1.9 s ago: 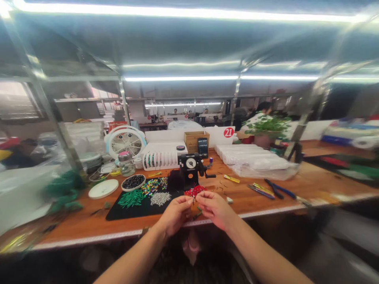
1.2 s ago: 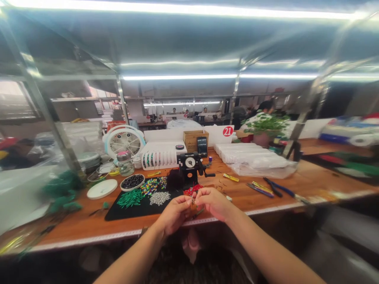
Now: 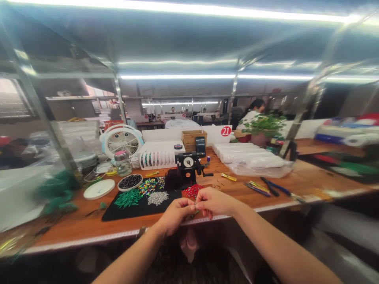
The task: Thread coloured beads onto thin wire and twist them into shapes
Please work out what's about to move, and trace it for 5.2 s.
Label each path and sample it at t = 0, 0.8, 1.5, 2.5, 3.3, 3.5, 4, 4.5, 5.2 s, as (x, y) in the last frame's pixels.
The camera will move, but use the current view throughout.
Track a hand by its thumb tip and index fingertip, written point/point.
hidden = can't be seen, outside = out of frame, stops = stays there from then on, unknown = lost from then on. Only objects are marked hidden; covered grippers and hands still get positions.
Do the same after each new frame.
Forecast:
thin wire piece with green beads: (195, 208) (196, 208) (196, 206) (188, 211) (187, 218) (187, 218) (188, 222) (186, 223) (188, 230)
left hand: (198, 206)/(195, 211) (198, 206)/(195, 212) (194, 197)/(192, 202) (193, 215)/(186, 219) (186, 222)/(184, 221) (186, 221)/(184, 221) (188, 228)/(187, 227) (191, 232)/(191, 231) (198, 247)/(193, 255)
right hand: (197, 207)/(199, 207) (197, 200)/(197, 201) (192, 191)/(192, 194) (189, 208)/(194, 214) (187, 216)/(190, 219) (187, 217)/(190, 219) (187, 216)/(189, 219) (187, 218)/(184, 218) (201, 244)/(195, 250)

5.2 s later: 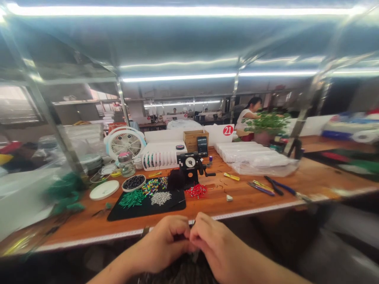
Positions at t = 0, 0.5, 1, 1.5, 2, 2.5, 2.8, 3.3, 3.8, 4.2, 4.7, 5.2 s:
thin wire piece with green beads: (191, 230) (188, 218) (186, 213) (188, 213) (189, 212) (188, 217) (188, 220) (189, 223) (188, 226) stops
left hand: (200, 246)/(196, 254) (191, 223)/(188, 231) (187, 214)/(187, 221) (190, 214)/(191, 221) (190, 210)/(193, 216) (192, 220)/(189, 224) (188, 218)/(186, 229) (189, 222)/(189, 237) stops
right hand: (204, 243)/(197, 249) (194, 215)/(189, 223) (187, 216)/(186, 224) (189, 216)/(188, 223) (191, 215)/(190, 225) (195, 221)/(189, 222) (193, 223)/(188, 229) (192, 226)/(192, 242) (195, 229)/(189, 234) (194, 228)/(193, 243) (194, 229)/(195, 243) (196, 229)/(193, 237)

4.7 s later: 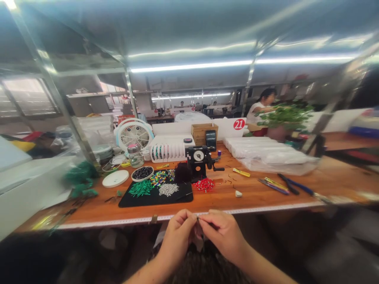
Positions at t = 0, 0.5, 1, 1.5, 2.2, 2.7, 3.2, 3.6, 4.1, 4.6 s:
right hand: (202, 220)/(201, 234) (204, 221)/(200, 228) (201, 219)/(202, 236) (201, 219)/(202, 232) (201, 218)/(201, 233) (203, 219)/(203, 232) (203, 218)/(200, 224) (203, 219)/(202, 231) (203, 217)/(201, 228) (206, 222)/(200, 219)

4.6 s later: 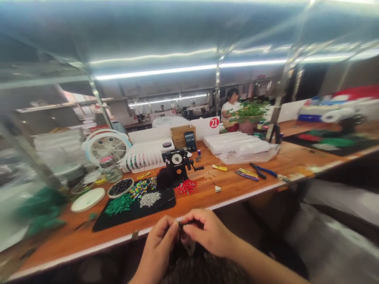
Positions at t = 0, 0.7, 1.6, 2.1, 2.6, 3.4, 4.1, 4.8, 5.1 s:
right hand: (185, 230)/(180, 228) (185, 230)/(187, 243) (183, 229)/(184, 240) (183, 230)/(185, 239) (184, 229)/(184, 240) (184, 230)/(185, 239) (184, 228)/(185, 238) (184, 228)/(186, 238) (185, 228)/(186, 235)

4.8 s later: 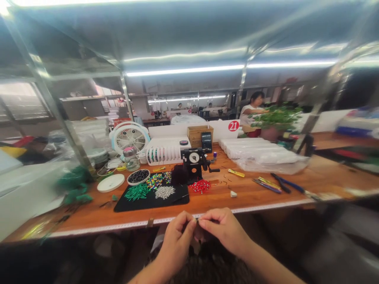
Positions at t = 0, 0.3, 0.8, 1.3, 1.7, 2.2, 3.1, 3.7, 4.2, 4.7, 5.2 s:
thin wire piece with green beads: (197, 220) (198, 220) (198, 219) (198, 220) (198, 219) (195, 219) (203, 232) (207, 240) (202, 220) (190, 220) (188, 217)
dark blue-handled pliers: (284, 182) (284, 182) (284, 182) (284, 182) (284, 182) (284, 182) (284, 182) (284, 182) (287, 177) (291, 172) (207, 236)
left hand: (196, 219)/(194, 234) (197, 218)/(195, 232) (196, 218)/(194, 232) (198, 218)/(196, 232) (196, 218)/(196, 232) (195, 217)/(192, 231) (205, 230)/(198, 244) (203, 235)/(200, 246) (202, 223)/(199, 231) (191, 215)/(188, 221) (186, 212)/(185, 220)
right hand: (200, 222)/(200, 232) (201, 222)/(201, 229) (201, 220)/(200, 228) (201, 222)/(201, 231) (200, 220)/(201, 232) (199, 220)/(200, 233) (202, 245)/(204, 241) (208, 250)/(213, 251) (270, 176)/(275, 176) (286, 176)/(288, 181) (210, 248)/(208, 261)

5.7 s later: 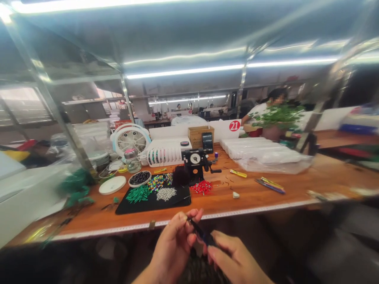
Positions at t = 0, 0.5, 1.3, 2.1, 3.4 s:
thin wire piece with green beads: (188, 219) (188, 230) (190, 226) (196, 226) (196, 213)
dark blue-handled pliers: (207, 238) (214, 249) (216, 243) (218, 241) (303, 180)
left hand: (189, 217)/(186, 221) (190, 225)/(197, 220) (190, 225)/(194, 221) (195, 228)/(196, 243) (199, 212)/(200, 215)
right hand: (207, 245)/(208, 261) (220, 260)/(228, 277) (221, 254)/(217, 264) (219, 251)/(219, 265) (270, 176)/(273, 177)

